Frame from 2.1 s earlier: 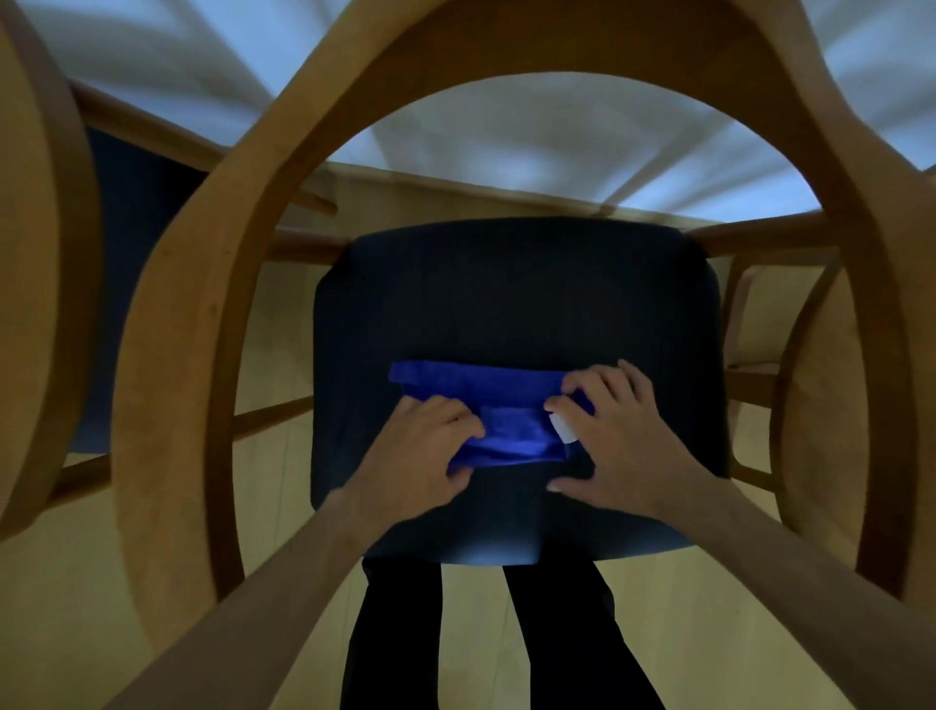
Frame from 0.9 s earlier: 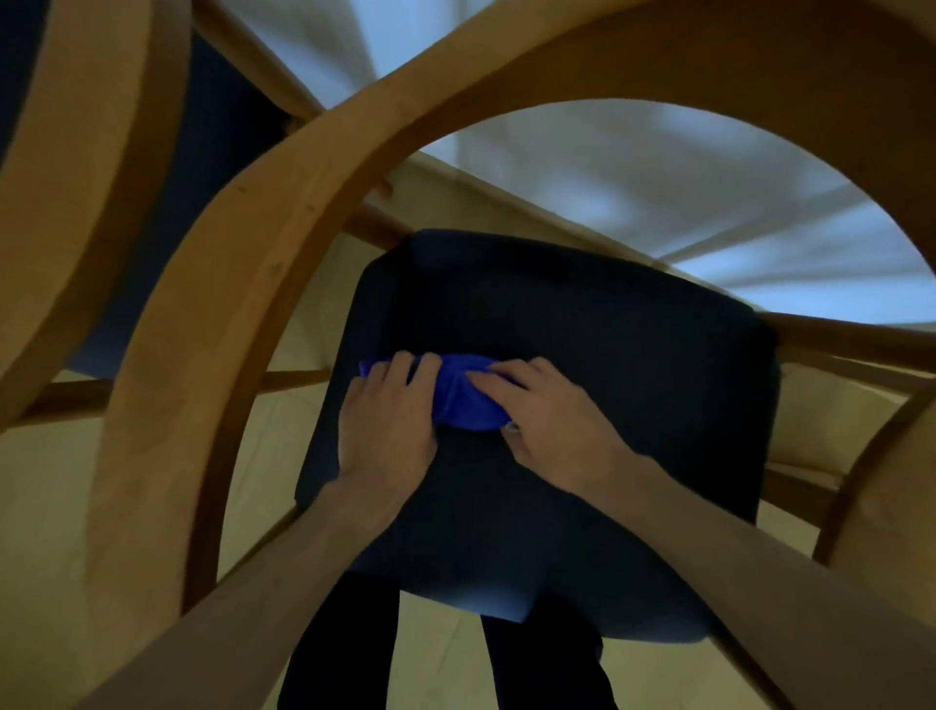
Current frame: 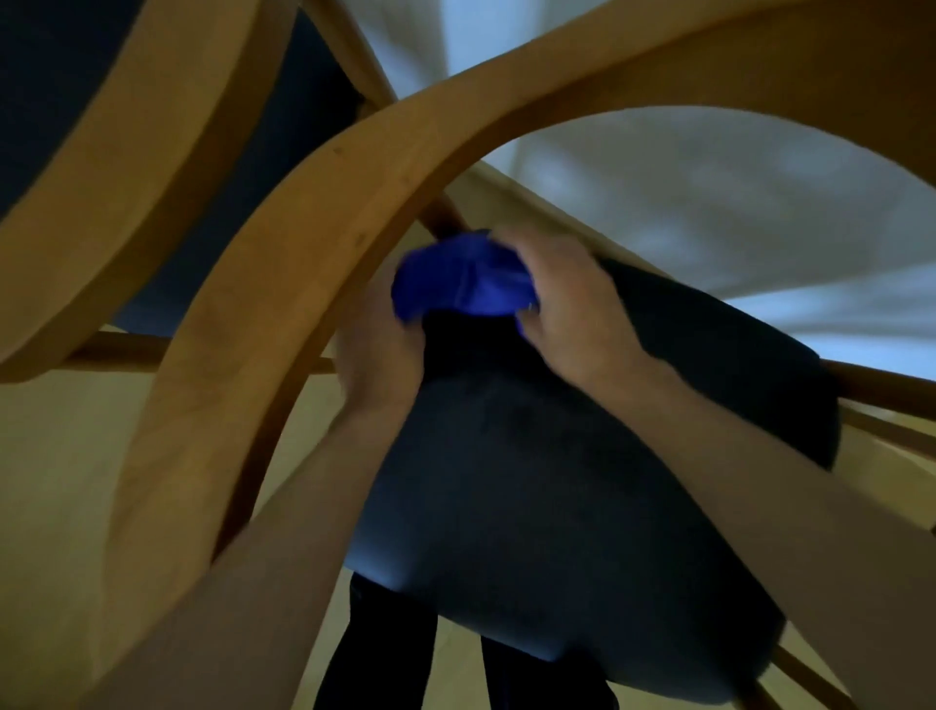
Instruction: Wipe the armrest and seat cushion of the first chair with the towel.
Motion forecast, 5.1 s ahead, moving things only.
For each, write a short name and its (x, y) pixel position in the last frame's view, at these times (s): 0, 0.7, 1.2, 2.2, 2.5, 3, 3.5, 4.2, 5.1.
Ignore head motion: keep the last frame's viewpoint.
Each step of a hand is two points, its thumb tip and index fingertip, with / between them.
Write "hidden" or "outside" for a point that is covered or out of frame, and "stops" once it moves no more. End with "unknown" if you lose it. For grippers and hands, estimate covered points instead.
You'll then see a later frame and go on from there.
blue towel: (462, 275) (446, 261) (476, 404) (697, 285) (641, 464) (715, 424) (791, 386) (811, 452) (809, 420)
left hand: (416, 295)/(419, 273) (399, 285)/(402, 284) (447, 445)/(438, 377) (646, 284)/(672, 247) (605, 469)/(652, 435) (663, 435)/(709, 407) (786, 374)/(801, 366) (772, 426)/(853, 400) (788, 390)/(825, 376)
right hand: (519, 297)/(498, 234) (494, 274)/(466, 226) (532, 415)/(488, 360) (718, 314)/(715, 261) (670, 504)/(657, 434) (734, 481)/(740, 418) (791, 445)/(837, 381) (798, 514)/(865, 459) (807, 473)/(855, 417)

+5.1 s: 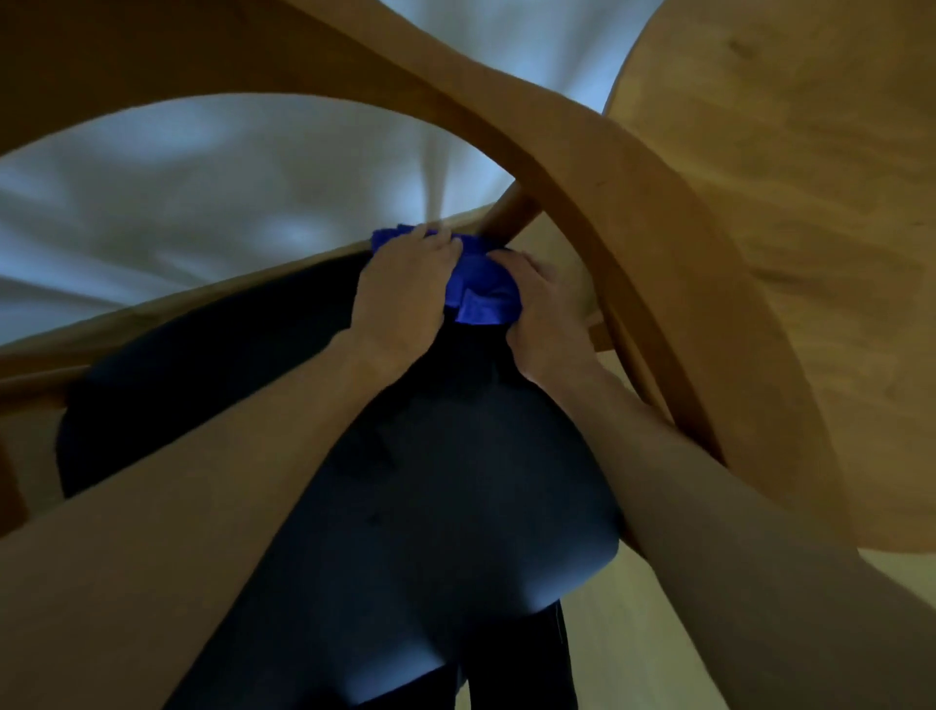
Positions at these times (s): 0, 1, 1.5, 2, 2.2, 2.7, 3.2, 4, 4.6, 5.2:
blue towel: (475, 280) (494, 268) (506, 442) (523, 514) (510, 549) (532, 510) (552, 398) (554, 430) (520, 475) (470, 332)
left hand: (434, 278)/(452, 240) (466, 266)/(484, 235) (461, 442)/(495, 390) (499, 515)/(528, 485) (482, 524)/(526, 492) (488, 528)/(527, 489) (543, 377)/(558, 371) (551, 414)/(567, 403) (515, 451)/(543, 400) (375, 306)/(440, 244)
right hand: (515, 314)/(499, 245) (527, 322)/(519, 324) (543, 489)/(533, 424) (536, 581)/(546, 505) (528, 609)/(541, 528) (557, 581)/(556, 498) (561, 466)/(574, 403) (541, 483)/(571, 413) (556, 487)/(596, 441) (523, 383)/(529, 332)

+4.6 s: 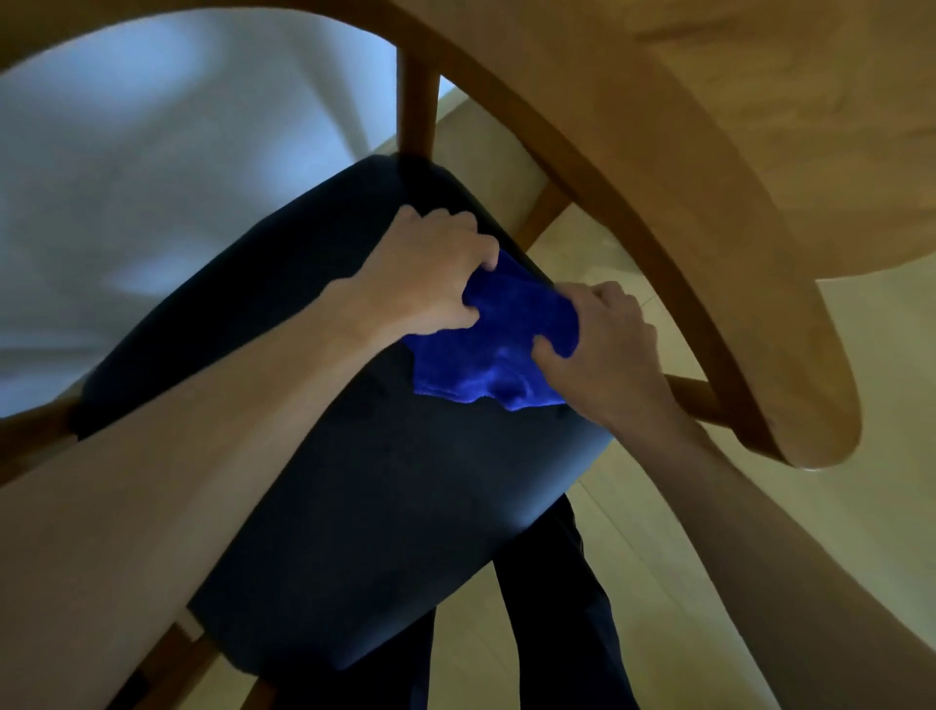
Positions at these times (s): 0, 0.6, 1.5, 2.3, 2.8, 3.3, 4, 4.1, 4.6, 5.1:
blue towel: (497, 337) (347, 159) (411, 375) (467, 307) (478, 353) (528, 327) (453, 417) (502, 347) (413, 391) (434, 346)
left hand: (483, 315)/(495, 259) (251, 172)/(282, 79) (369, 392)/(354, 316) (425, 321)/(428, 250) (448, 393)/(466, 347) (481, 334)/(494, 294) (416, 428)/(443, 381) (466, 356)/(489, 308) (391, 402)/(424, 367) (414, 335)/(436, 325)
right hand: (532, 332)/(559, 280) (416, 191)/(398, 132) (438, 413)/(432, 320) (499, 336)/(494, 269) (509, 422)/(504, 353) (531, 377)/(548, 287) (466, 461)/(476, 407) (518, 397)/(530, 338) (434, 446)/(436, 376) (463, 391)/(462, 317)

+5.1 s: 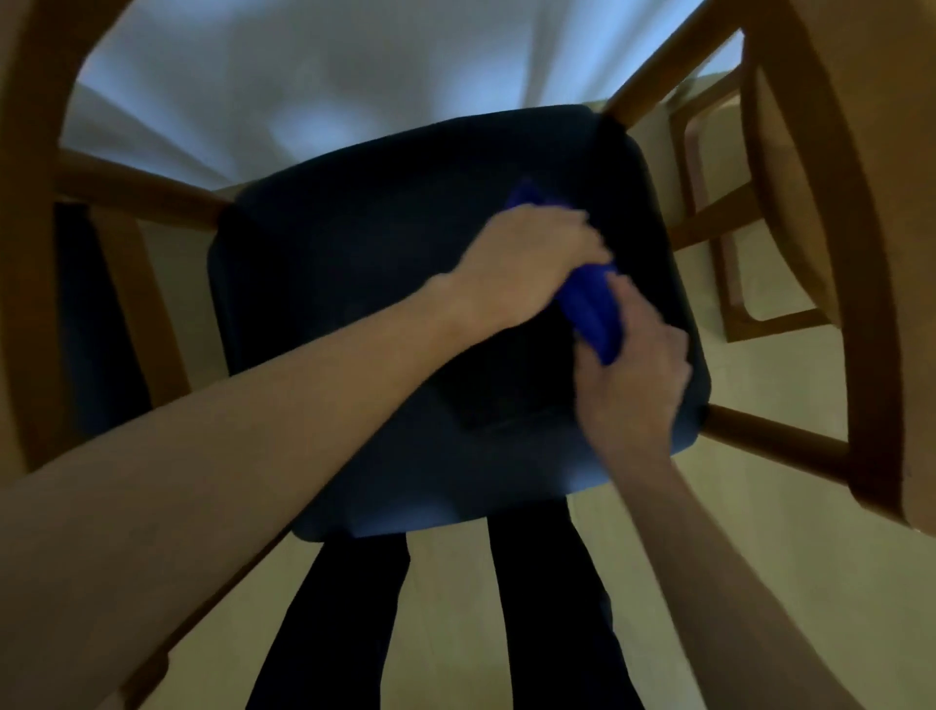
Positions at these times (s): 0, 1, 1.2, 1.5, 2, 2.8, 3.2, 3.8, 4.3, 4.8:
blue towel: (582, 290) (240, 315) (249, 355) (373, 442) (259, 436) (302, 458) (314, 482) (333, 531) (298, 471) (301, 543)
left hand: (587, 266)/(588, 274) (225, 350)/(199, 290) (253, 401)/(218, 359) (400, 486)/(346, 454) (282, 482)/(233, 455) (348, 491)/(291, 470) (340, 527)/(283, 514) (329, 553)/(298, 579) (218, 589)/(233, 617) (215, 587)/(222, 610)
right hand: (581, 343)/(619, 276) (309, 299)/(237, 276) (287, 350)/(222, 343) (402, 424)/(351, 443) (290, 424)/(220, 437) (339, 422)/(271, 440) (342, 445)/(277, 470) (359, 461)/(292, 502) (300, 503)/(243, 502) (324, 503)/(298, 551)

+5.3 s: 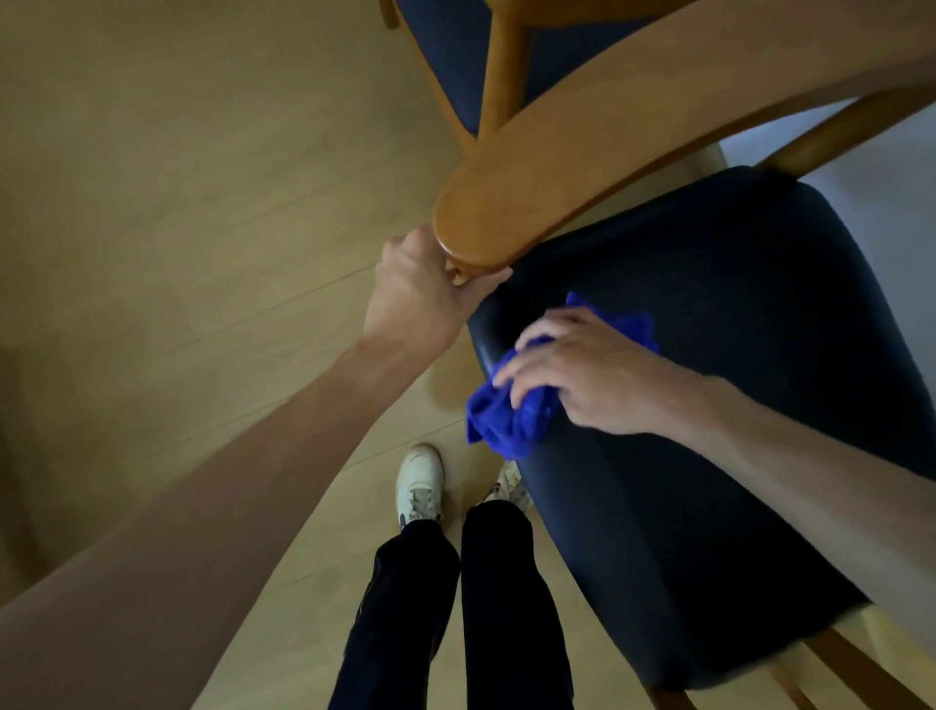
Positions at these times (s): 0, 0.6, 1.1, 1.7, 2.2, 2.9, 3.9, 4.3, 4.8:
blue towel: (541, 381) (531, 413) (583, 481) (569, 462) (601, 513) (639, 547) (723, 625) (787, 676) (754, 687)
left hand: (505, 264)/(461, 273) (507, 259)/(460, 261) (511, 264)/(464, 260) (494, 259)/(452, 231) (567, 446)/(571, 378) (573, 450)/(572, 379) (586, 562)/(634, 500) (575, 543)/(638, 502) (570, 540)/(634, 500)
right hand: (565, 388)/(517, 405) (539, 428)/(500, 433) (590, 519)/(554, 529) (550, 498)/(529, 503) (580, 541)/(560, 545) (642, 567)/(606, 533) (640, 609)/(714, 622) (711, 667)/(794, 688) (734, 684)/outside

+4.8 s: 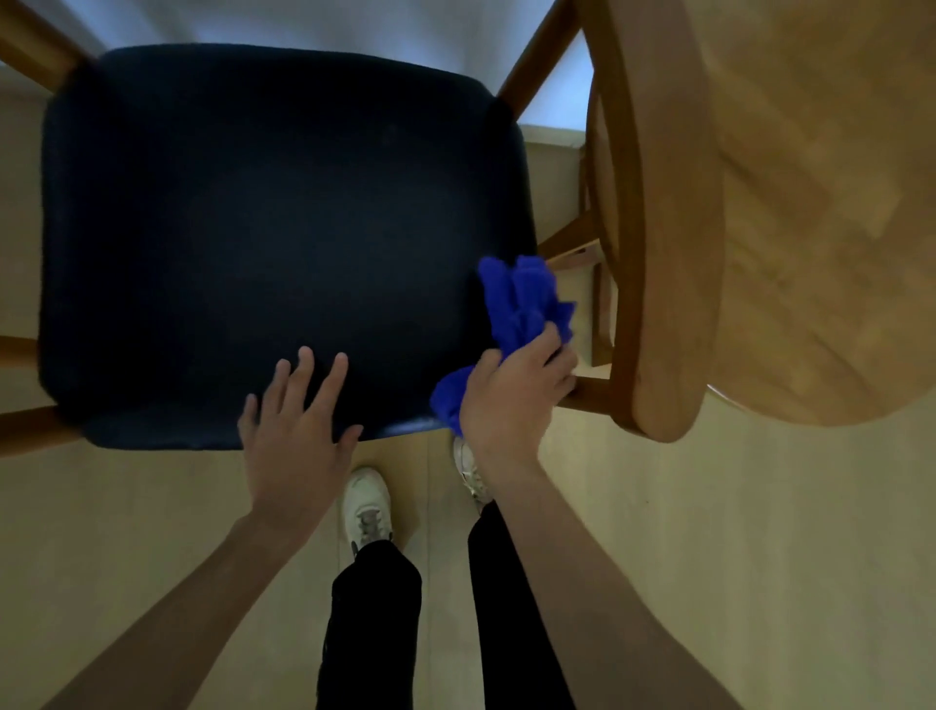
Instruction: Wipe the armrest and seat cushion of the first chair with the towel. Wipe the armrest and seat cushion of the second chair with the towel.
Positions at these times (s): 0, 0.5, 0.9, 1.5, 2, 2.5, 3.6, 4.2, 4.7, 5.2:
blue towel: (512, 334) (477, 375) (494, 194) (319, 169) (356, 129) (205, 244) (29, 464) outside outside outside
left hand: (354, 431)/(333, 360) (324, 407)/(318, 335) (316, 322)/(300, 239) (299, 330)/(303, 251) (82, 337)/(32, 291) (50, 369)/(19, 307) outside/(5, 519) outside outside outside
right hand: (502, 350)/(549, 321) (449, 391)/(487, 367) (469, 209)/(531, 173) (314, 227)/(300, 144) (336, 157)/(356, 93) (246, 276)/(232, 205) (82, 507)/(16, 416) outside outside outside

